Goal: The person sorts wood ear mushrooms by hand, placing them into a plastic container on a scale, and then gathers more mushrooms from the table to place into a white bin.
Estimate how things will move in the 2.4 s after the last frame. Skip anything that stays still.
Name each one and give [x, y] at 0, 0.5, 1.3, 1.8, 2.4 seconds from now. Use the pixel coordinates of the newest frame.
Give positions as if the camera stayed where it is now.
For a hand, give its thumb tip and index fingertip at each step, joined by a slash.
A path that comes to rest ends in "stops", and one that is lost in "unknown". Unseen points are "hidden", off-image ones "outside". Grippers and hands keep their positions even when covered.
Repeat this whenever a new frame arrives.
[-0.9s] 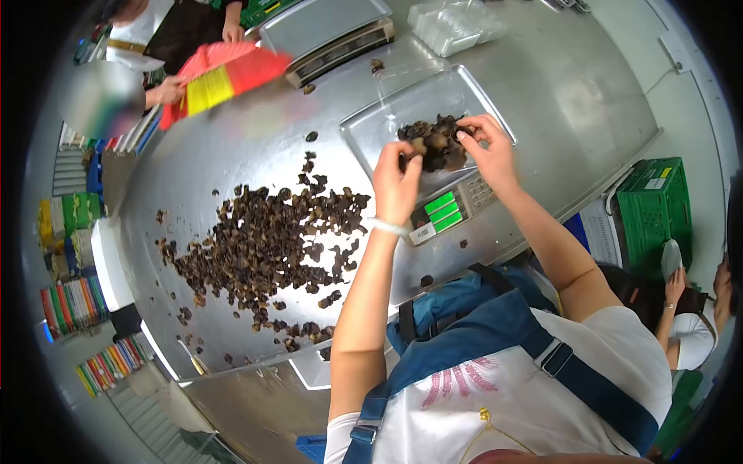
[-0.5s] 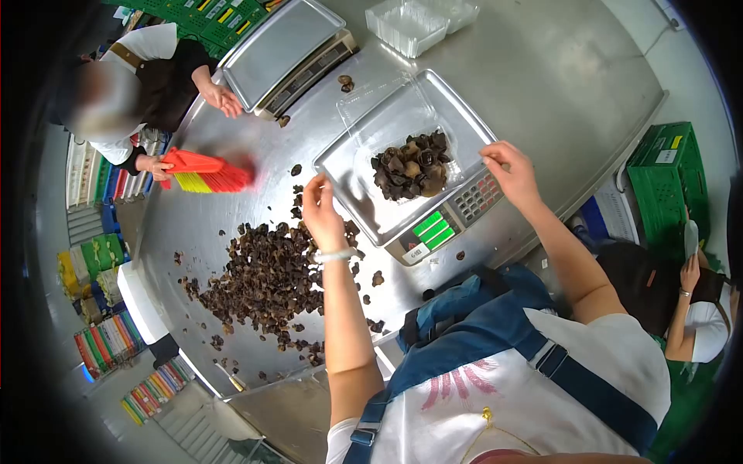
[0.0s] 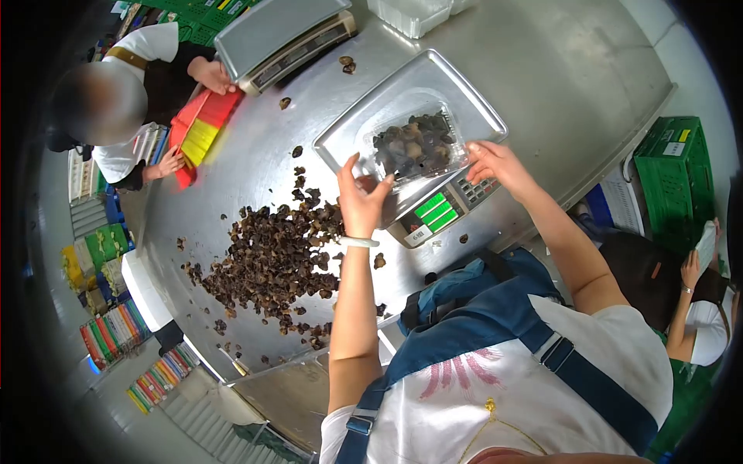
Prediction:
clear plastic clamshell container of mushrooms: [414, 146] [425, 144] [585, 52] stops
pile of loose wood ear mushrooms: [274, 258] [274, 258] [274, 258] [268, 262] [249, 256]
left hand: [384, 175]/[361, 165] [397, 202]/[384, 186] [346, 335]/[314, 343] [306, 324]/[277, 334] [255, 286]/[250, 283]
right hand: [472, 150]/[466, 147] [476, 166]/[477, 156] [351, 244]/[333, 222] [345, 220]/[346, 198] [258, 285]/[256, 271]

